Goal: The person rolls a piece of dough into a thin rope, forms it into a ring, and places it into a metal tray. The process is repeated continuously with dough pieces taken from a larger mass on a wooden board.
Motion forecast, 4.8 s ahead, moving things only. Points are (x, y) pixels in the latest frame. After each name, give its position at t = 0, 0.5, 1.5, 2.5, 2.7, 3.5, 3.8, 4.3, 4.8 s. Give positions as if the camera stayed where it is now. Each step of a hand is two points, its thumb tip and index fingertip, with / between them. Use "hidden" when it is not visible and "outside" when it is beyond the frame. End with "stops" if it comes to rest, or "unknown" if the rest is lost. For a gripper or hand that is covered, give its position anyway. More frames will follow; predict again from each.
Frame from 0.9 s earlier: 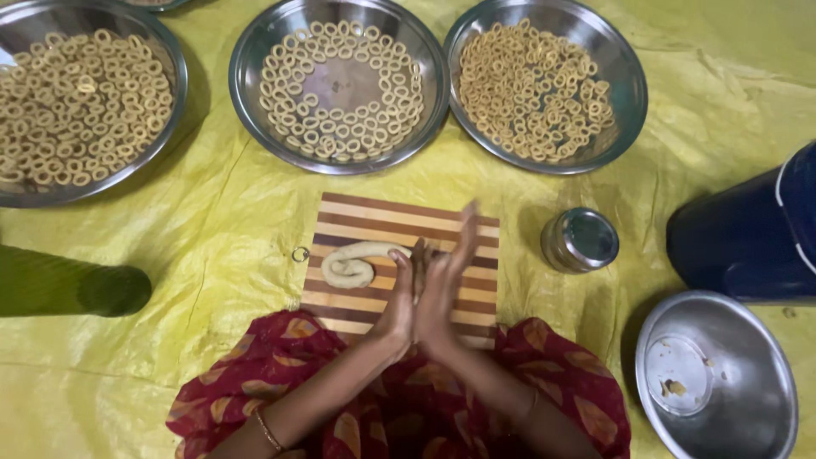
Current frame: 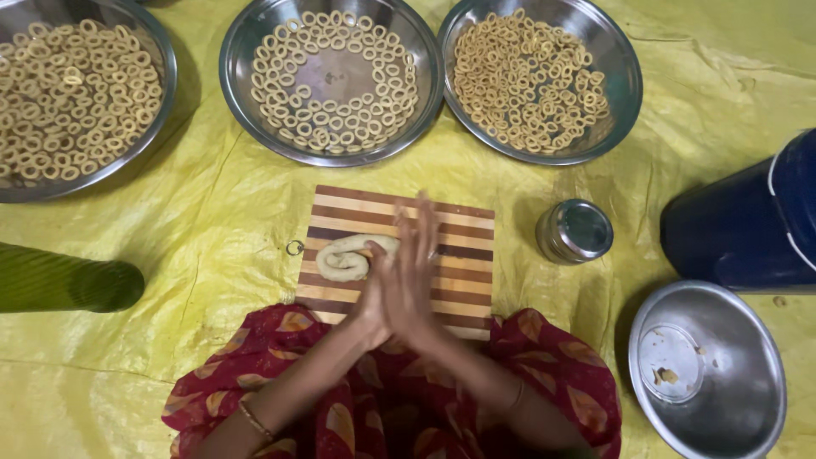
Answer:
small piece of dough: hidden (410, 295) (367, 255) (410, 237) (411, 237) (394, 248) (396, 247) (393, 240) (390, 240)
left hand: (369, 256)/(413, 237) (373, 247)/(435, 247) (311, 218)/(374, 183) (400, 263)/(405, 262) (403, 263)/(407, 266) (390, 250)/(394, 243) (389, 250)/(395, 243) (384, 250)/(391, 246) (379, 245)/(377, 234)
right hand: (392, 249)/(409, 202) (436, 229)/(450, 171) (397, 237)/(397, 218) (424, 226)/(418, 212) (425, 224)/(422, 215) (403, 252)/(401, 240) (407, 250)/(405, 241) (412, 243)/(408, 230) (398, 250)/(398, 234)

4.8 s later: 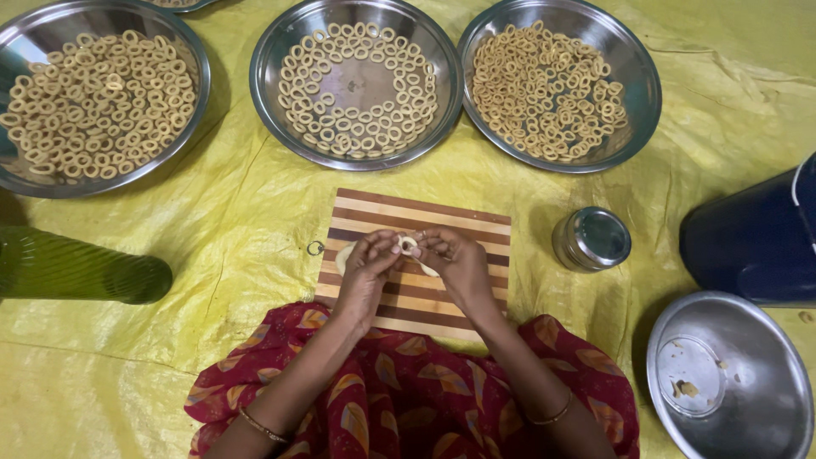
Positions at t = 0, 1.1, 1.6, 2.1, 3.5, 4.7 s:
small piece of dough: (408, 245) (407, 254) (407, 254) (388, 247) (301, 115) hidden
left hand: (397, 249)/(396, 238) (393, 252)/(399, 241) (399, 261)/(403, 255) (380, 247)/(387, 236) (301, 123)/(297, 105) (316, 104)/(324, 92)
right hand: (416, 255)/(416, 239) (417, 257)/(416, 244) (414, 256)/(411, 242) (426, 244)/(423, 228) (435, 237)/(431, 232) (434, 259)/(429, 251)

